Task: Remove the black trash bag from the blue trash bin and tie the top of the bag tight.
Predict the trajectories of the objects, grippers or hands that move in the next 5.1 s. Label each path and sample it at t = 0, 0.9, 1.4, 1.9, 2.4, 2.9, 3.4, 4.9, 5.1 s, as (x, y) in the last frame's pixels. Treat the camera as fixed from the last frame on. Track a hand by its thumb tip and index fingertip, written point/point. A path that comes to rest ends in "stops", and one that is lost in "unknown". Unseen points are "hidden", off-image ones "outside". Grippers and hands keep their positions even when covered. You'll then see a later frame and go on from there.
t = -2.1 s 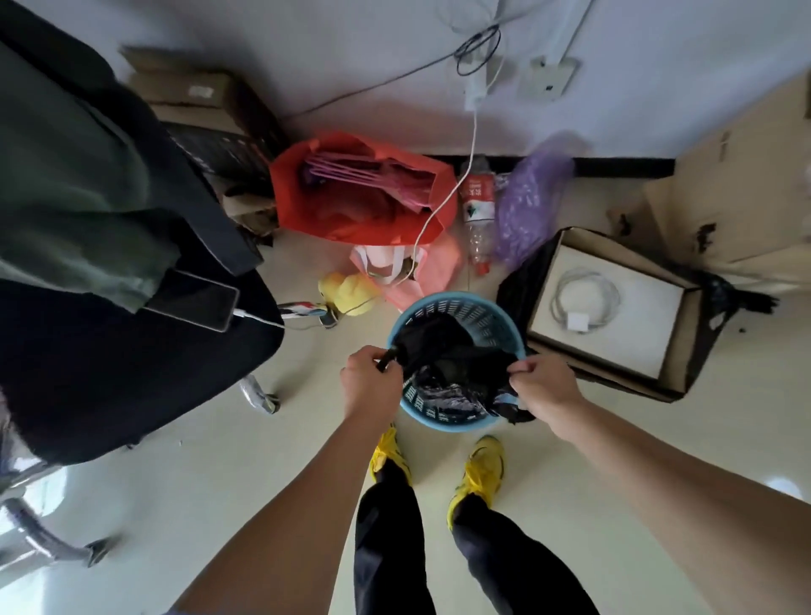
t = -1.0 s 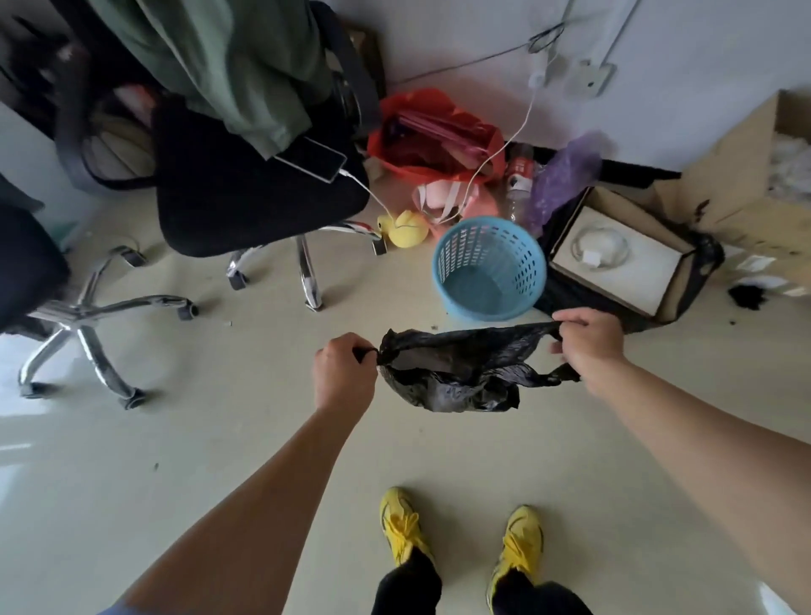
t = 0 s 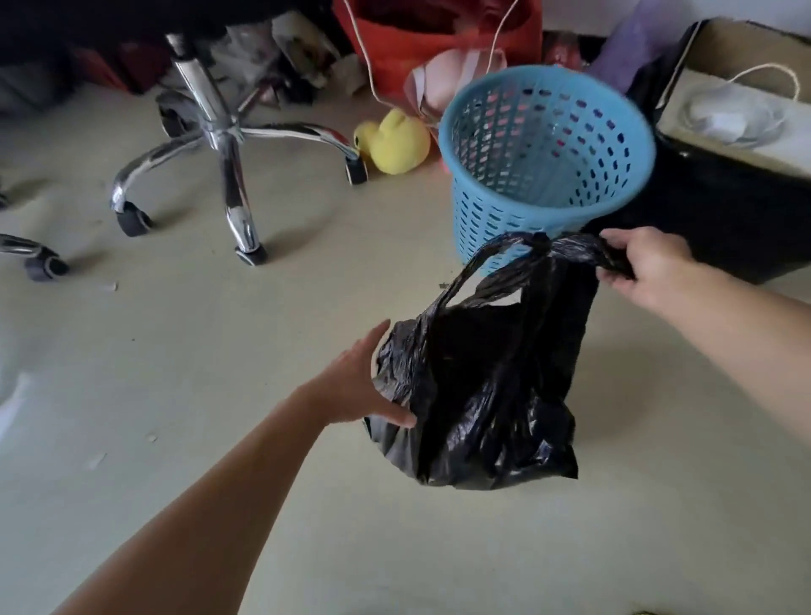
black trash bag: (484, 387) (460, 398) (459, 371) (461, 385) (467, 370) (475, 396) (473, 398) stops
left hand: (415, 424)/(391, 323) (408, 333)/(386, 331) (384, 302)/(383, 309) (378, 296)/(417, 293) (406, 301)/(421, 312) (449, 321)/(441, 342) (449, 361)/(448, 363) (448, 363)/(449, 366) (424, 355)/(433, 366)
right hand: (608, 245)/(595, 236) (474, 352)/(500, 306) (504, 311)/(517, 295) (478, 283)/(476, 288) (513, 262)/(491, 285) (483, 329)/(476, 331) (491, 283)/(484, 294) (498, 289)/(480, 302) (472, 317)/(470, 335)

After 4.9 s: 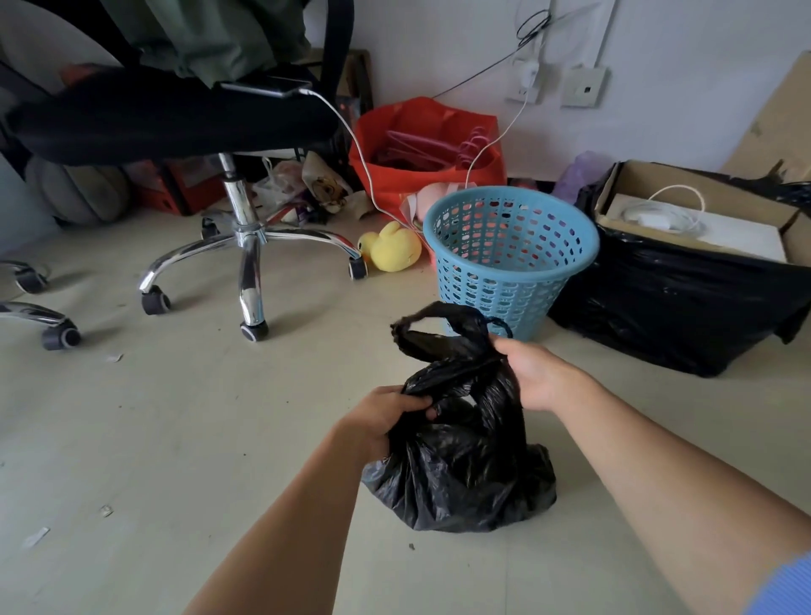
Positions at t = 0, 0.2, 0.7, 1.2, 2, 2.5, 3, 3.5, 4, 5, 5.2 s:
black trash bag: (461, 457) (458, 452) (458, 452) (461, 453) (462, 441) (466, 418) (454, 418) (451, 430) (447, 409) (455, 480) (446, 464)
left hand: (431, 408)/(431, 408) (408, 401)/(415, 405) (433, 373)/(444, 390) (390, 389)/(410, 382) (427, 360)/(410, 388) (369, 384)/(344, 396) (435, 399)/(411, 388) (442, 404)/(431, 404) (412, 396)/(410, 389) (381, 338)/(380, 336) (367, 333)/(365, 332)
right hand: (475, 336)/(461, 352) (453, 359)/(452, 383) (452, 373)/(473, 362) (437, 385)/(461, 381) (559, 333)/(543, 339) (603, 360)/(601, 359) (540, 309)/(531, 330) (478, 332)/(488, 363) (478, 310)/(467, 331) (419, 371)/(433, 407) (449, 365)/(446, 385)

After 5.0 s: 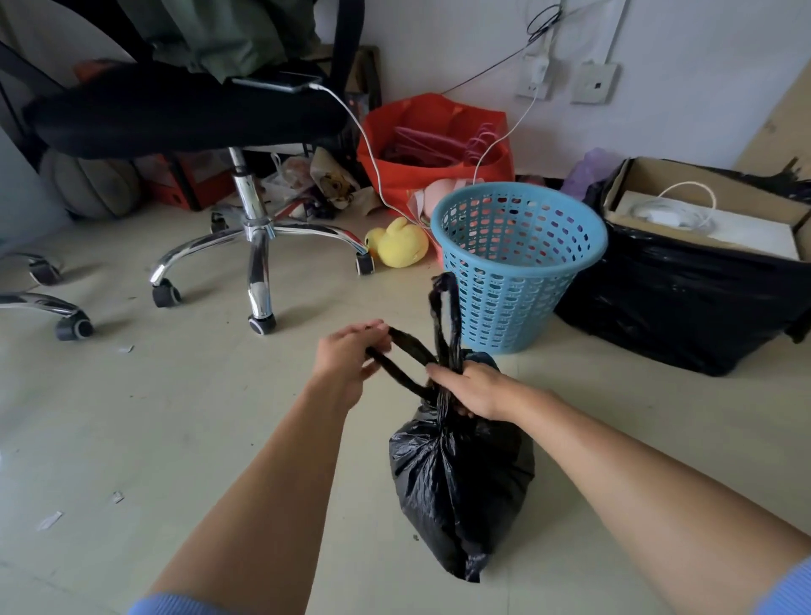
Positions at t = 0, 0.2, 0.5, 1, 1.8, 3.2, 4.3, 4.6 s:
black trash bag: (460, 472) (451, 457) (435, 440) (429, 439) (443, 472) (469, 462) (432, 444) (444, 439)
left hand: (388, 331)/(387, 329) (375, 326)/(373, 325) (442, 397)/(440, 386) (443, 387)/(442, 385) (419, 386)/(426, 387) (494, 393)/(476, 397) (434, 375)/(431, 357) (445, 384)/(453, 358)
right hand: (425, 364)/(439, 400) (455, 358)/(452, 379) (464, 331)/(448, 353) (462, 367)/(478, 359) (489, 330)/(493, 340) (486, 330)/(485, 341) (470, 369)/(468, 367) (465, 371)/(453, 364)

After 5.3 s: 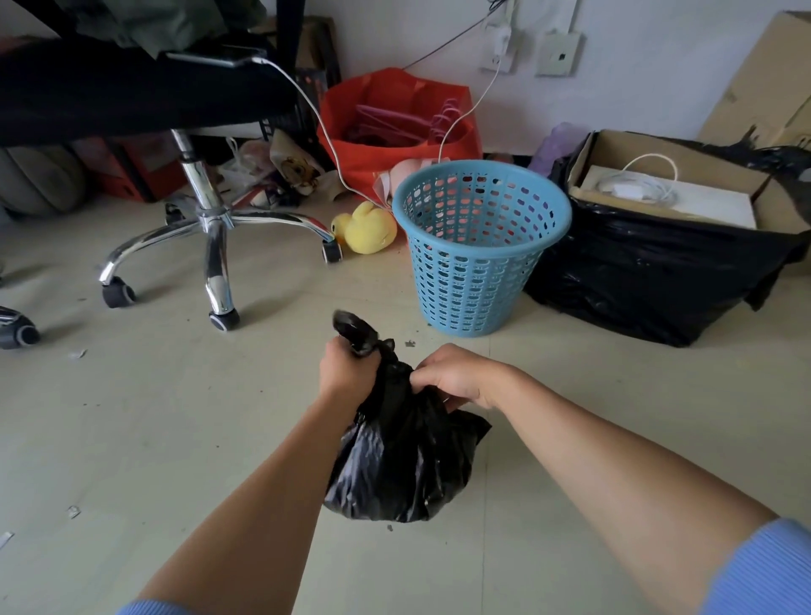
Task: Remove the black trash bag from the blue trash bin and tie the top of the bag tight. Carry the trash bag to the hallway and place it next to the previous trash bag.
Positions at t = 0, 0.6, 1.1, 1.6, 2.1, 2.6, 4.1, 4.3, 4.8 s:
black trash bag: (405, 450) (404, 449) (421, 425) (420, 428) (419, 428) (437, 452) hidden hidden hidden
left hand: (375, 355)/(372, 357) (382, 366)/(374, 363) (329, 336)/(338, 340) (339, 298)/(344, 309) (310, 339)/(315, 345) (287, 545)/(288, 553) unknown
right hand: (413, 392)/(415, 395) (415, 373)/(405, 364) (446, 343)/(466, 353) (444, 352)/(435, 322) (418, 333)/(443, 348) (473, 439)/(488, 474) unknown

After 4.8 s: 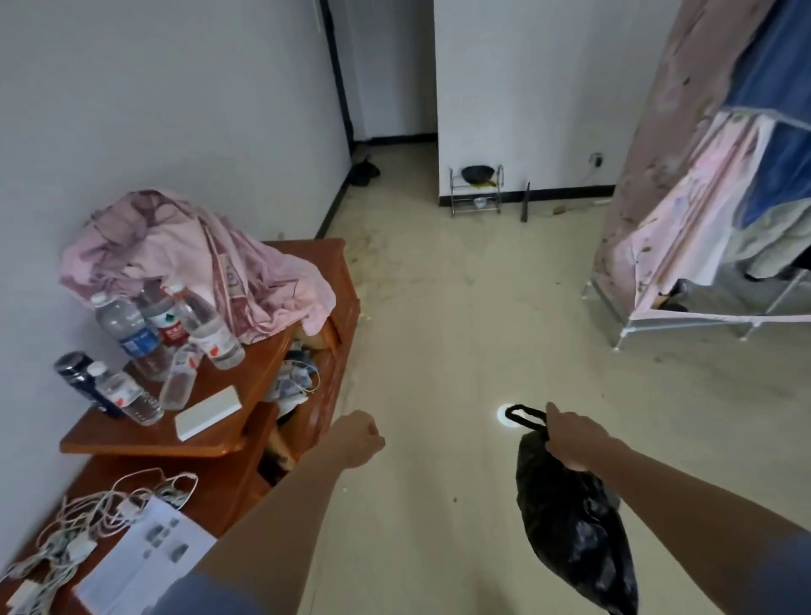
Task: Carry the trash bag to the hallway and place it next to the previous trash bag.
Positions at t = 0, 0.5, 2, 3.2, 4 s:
black trash bag: (574, 520) (479, 305) (410, 137) (372, 112) (357, 135)
left hand: (383, 439)/(375, 442) (369, 285)/(360, 292) (366, 130)/(364, 132) (345, 110)/(345, 111) (345, 134)/(345, 134)
right hand: (554, 435)/(553, 417) (479, 267)/(480, 272) (412, 123)/(413, 125) (371, 105)/(372, 107) (357, 133)/(357, 135)

